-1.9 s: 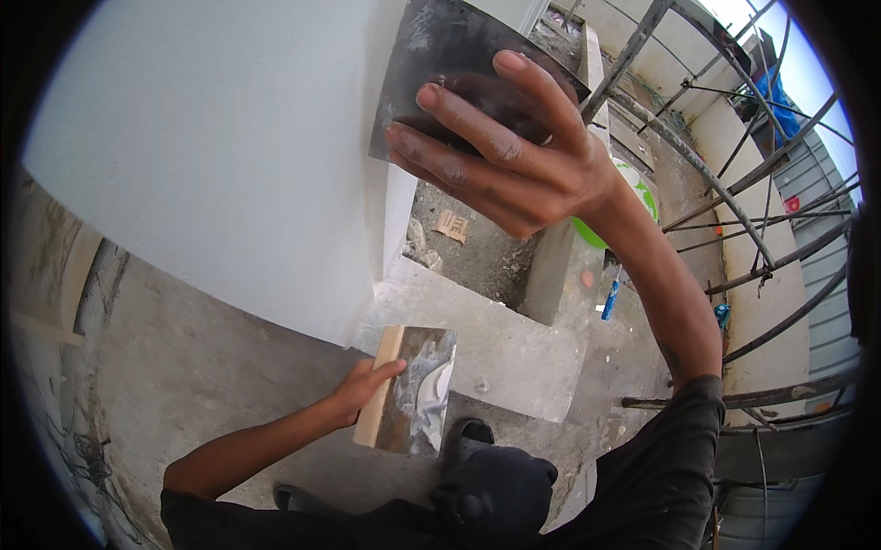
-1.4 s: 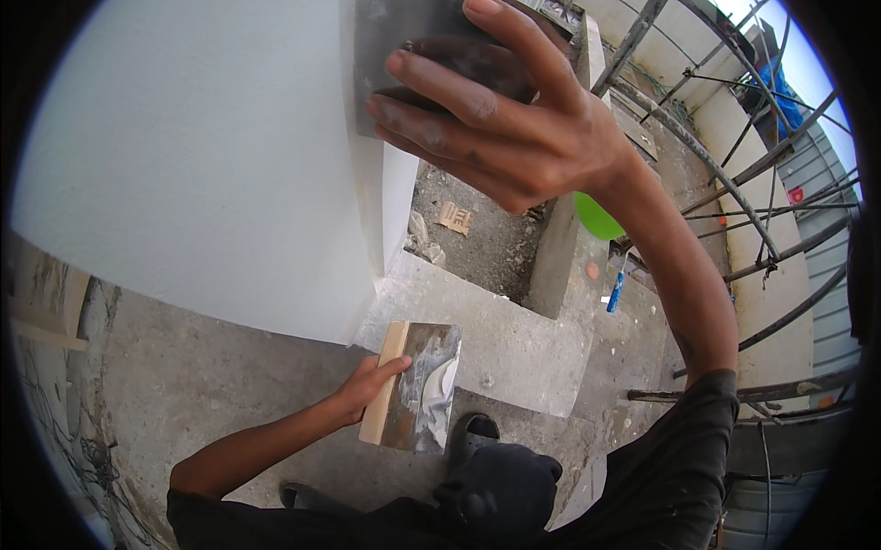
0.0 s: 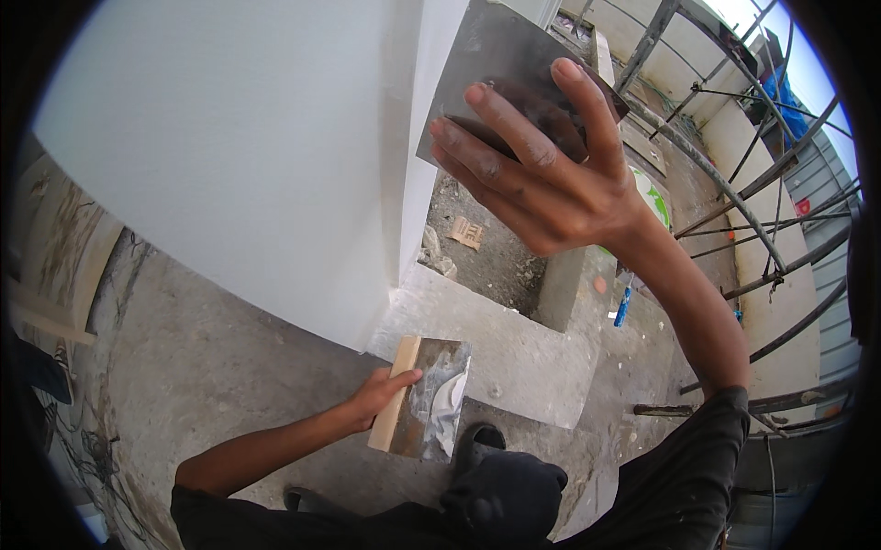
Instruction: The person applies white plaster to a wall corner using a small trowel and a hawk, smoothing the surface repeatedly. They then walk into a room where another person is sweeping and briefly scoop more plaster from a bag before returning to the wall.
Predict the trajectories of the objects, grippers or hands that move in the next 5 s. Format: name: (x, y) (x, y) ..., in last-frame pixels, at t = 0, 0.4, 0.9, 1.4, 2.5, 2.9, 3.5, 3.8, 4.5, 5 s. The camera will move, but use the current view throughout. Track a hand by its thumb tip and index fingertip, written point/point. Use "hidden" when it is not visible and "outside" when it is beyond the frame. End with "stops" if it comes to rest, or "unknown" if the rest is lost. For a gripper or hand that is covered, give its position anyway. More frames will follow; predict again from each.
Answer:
small flat metal scraper blade: (512, 91) (466, 93) (462, 88) (459, 86) (467, 95) (577, 205) (526, 323) (541, 264) (435, 143) (428, 143)
wide plaster scraper with wooden handle: (423, 399) (426, 398) (424, 398) (425, 399) (422, 400) (428, 395) (454, 368) (444, 381) (443, 394) (442, 394)
left hand: (418, 372)/(422, 382) (421, 372)/(426, 382) (421, 373)/(425, 384) (422, 374)/(426, 385) (421, 376)/(425, 384) (424, 367)/(432, 377) (446, 333)/(468, 340) (433, 345)/(454, 357) (431, 363)/(444, 374) (430, 363)/(442, 375)
right hand: (460, 159)/(446, 161) (428, 159)/(414, 161) (434, 152)/(412, 143) (425, 155)/(416, 149) (447, 162)/(440, 141) (544, 245)/(529, 225) (504, 376)/(496, 364) (547, 269)/(551, 253) (431, 133)/(439, 133) (421, 131)/(434, 129)

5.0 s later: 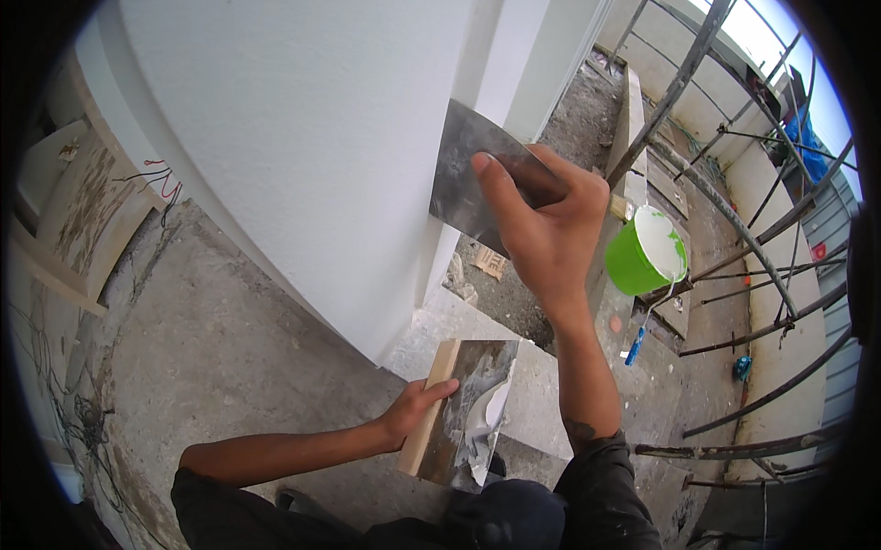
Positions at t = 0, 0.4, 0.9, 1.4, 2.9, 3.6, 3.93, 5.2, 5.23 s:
small flat metal scraper blade: (490, 176) (507, 183) (579, 319) (547, 374) hidden hidden (661, 539) hidden hidden
wide plaster scraper with wooden handle: (461, 412) (461, 411) (466, 397) (464, 385) (507, 414) hidden hidden hidden hidden
left hand: (454, 382)/(463, 395) (454, 381)/(464, 391) (453, 368)/(470, 380) (446, 352)/(456, 361) (487, 430)/(476, 403) unknown
right hand: (486, 165)/(495, 164) (503, 173)/(520, 177) (586, 288)/(569, 315) (550, 356)/(545, 359) (513, 370)/(498, 372) (652, 465)/(646, 441) (675, 541)/(680, 523) unknown

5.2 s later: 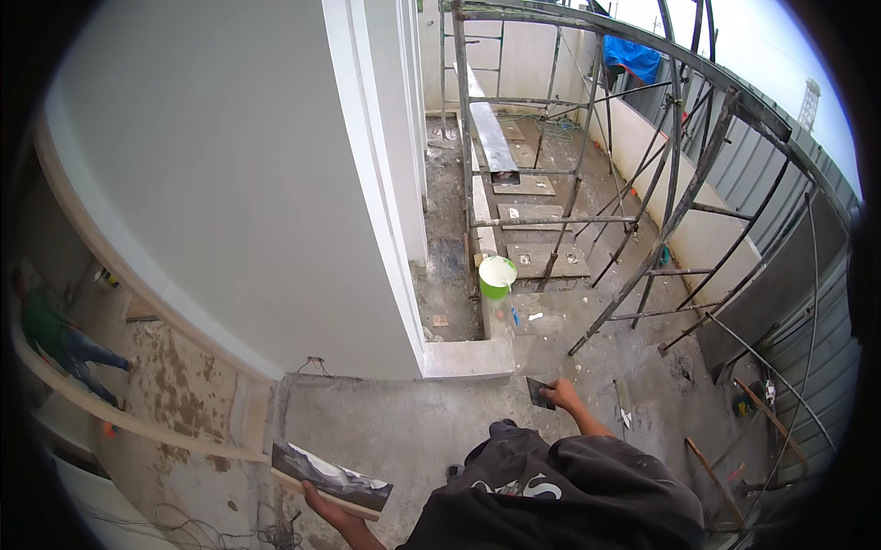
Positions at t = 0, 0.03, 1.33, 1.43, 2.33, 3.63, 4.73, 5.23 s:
small flat metal scraper blade: (541, 393) (542, 394) (429, 423) (417, 426) (179, 494) (112, 414) hidden (84, 313)
wide plaster scraper with wooden handle: (330, 481) (333, 478) outside outside (170, 543) hidden (50, 347) (52, 327)
left hand: (304, 485)/(309, 470) (304, 481)/(309, 466) outside outside outside unknown
right hand: (541, 393)/(550, 395) (541, 393)/(549, 395) (424, 424)/(433, 417) (411, 426)/(417, 418) (177, 490)/(181, 487) (110, 411)/(114, 410) (110, 383)/(113, 384) (83, 312)/(86, 312)

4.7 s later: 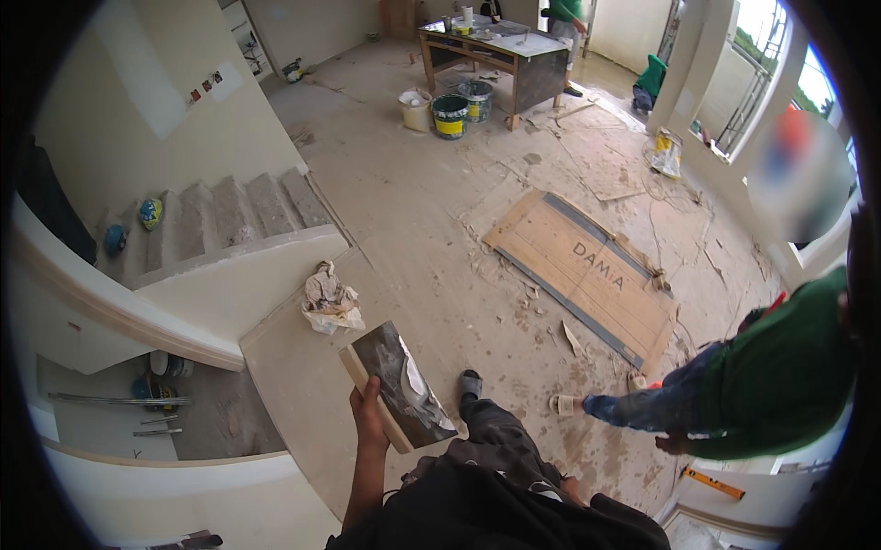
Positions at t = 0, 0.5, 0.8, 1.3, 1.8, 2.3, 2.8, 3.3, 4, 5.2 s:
small flat metal scraper blade: hidden (491, 228) (508, 243) (505, 157) (501, 98) (499, 66) (489, 55) (466, 48) (444, 52) (442, 52)
wide plaster scraper with wooden handle: (399, 386) (370, 224) (363, 147) (400, 88) (415, 56) (422, 48) (420, 41) (409, 44) (368, 59) (374, 61)
left hand: (372, 378)/(375, 367) (350, 213)/(352, 222) (348, 139)/(350, 148) (391, 78)/(389, 89) (407, 48)/(406, 58) (416, 41)/(415, 51) (414, 34)/(413, 44) (403, 38)/(402, 47) (360, 54)/(361, 64) (366, 56)/(368, 66)
right hand: (556, 478)/(563, 482) (494, 228)/(503, 236) (510, 240)/(517, 248) (503, 239)/(508, 248) (504, 96)/(507, 102) (504, 63)/(503, 68) (493, 53)/(494, 56) (469, 45)/(473, 48) (446, 48)/(451, 51) (444, 49)/(448, 51)

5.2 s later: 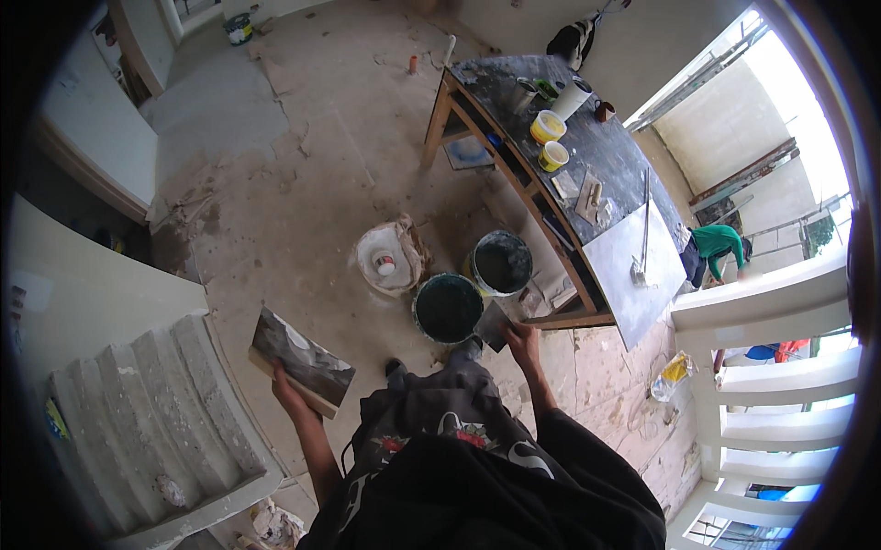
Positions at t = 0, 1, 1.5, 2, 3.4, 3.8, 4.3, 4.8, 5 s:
small flat metal scraper blade: (494, 326) (533, 391) (558, 453) (605, 485) (721, 412) (726, 370) (711, 350) (697, 353) (689, 363)
wide plaster scraper with wooden handle: (301, 362) (357, 330) (490, 430) (594, 463) (740, 350) (735, 340) (714, 349) (699, 349) (697, 348)
left hand: (274, 362)/(284, 355) (341, 320)/(347, 310) (486, 420)/(478, 415) (595, 454)/(587, 457) (744, 345)/(739, 343) (739, 338)/(736, 334) (716, 350)/(715, 347) (700, 353)/(698, 349) (699, 350)/(696, 347)
right hand: (505, 326)/(511, 333) (539, 395)/(536, 396) (565, 459)/(559, 464) (612, 492)/(609, 489) (723, 417)/(721, 417) (726, 371)/(723, 373) (711, 348)/(711, 349) (696, 353)/(696, 354) (689, 362)/(688, 361)

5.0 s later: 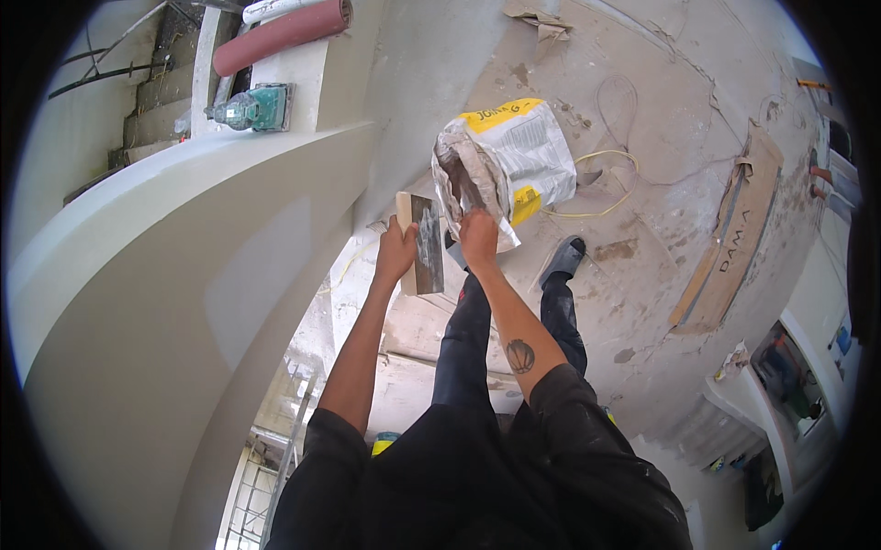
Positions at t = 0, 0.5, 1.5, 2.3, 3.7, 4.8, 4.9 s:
small flat metal scraper blade: (465, 202) (542, 183) (533, 191) (607, 190) (622, 214) (728, 450) (728, 456)
wide plaster scraper with wooden handle: (421, 243) (427, 257) (451, 256) (519, 268) (542, 273) (774, 435) (777, 437)
yellow and white plaster bag: (502, 165) (524, 167) (509, 171) (533, 167) (533, 167) hidden hidden
left hand: (415, 224)/(403, 221) (415, 240)/(405, 238) (439, 243)/(435, 235) (520, 262)/(517, 236) (541, 270)/(529, 253) (778, 437)/(776, 430) (782, 439)/(777, 434)
right hand: (470, 214)/(470, 218) (551, 189)/(559, 197) (534, 185)/(547, 195) (624, 188)/(619, 199) (629, 225)/(621, 242) (745, 450)/(730, 442) (743, 457)/(729, 448)

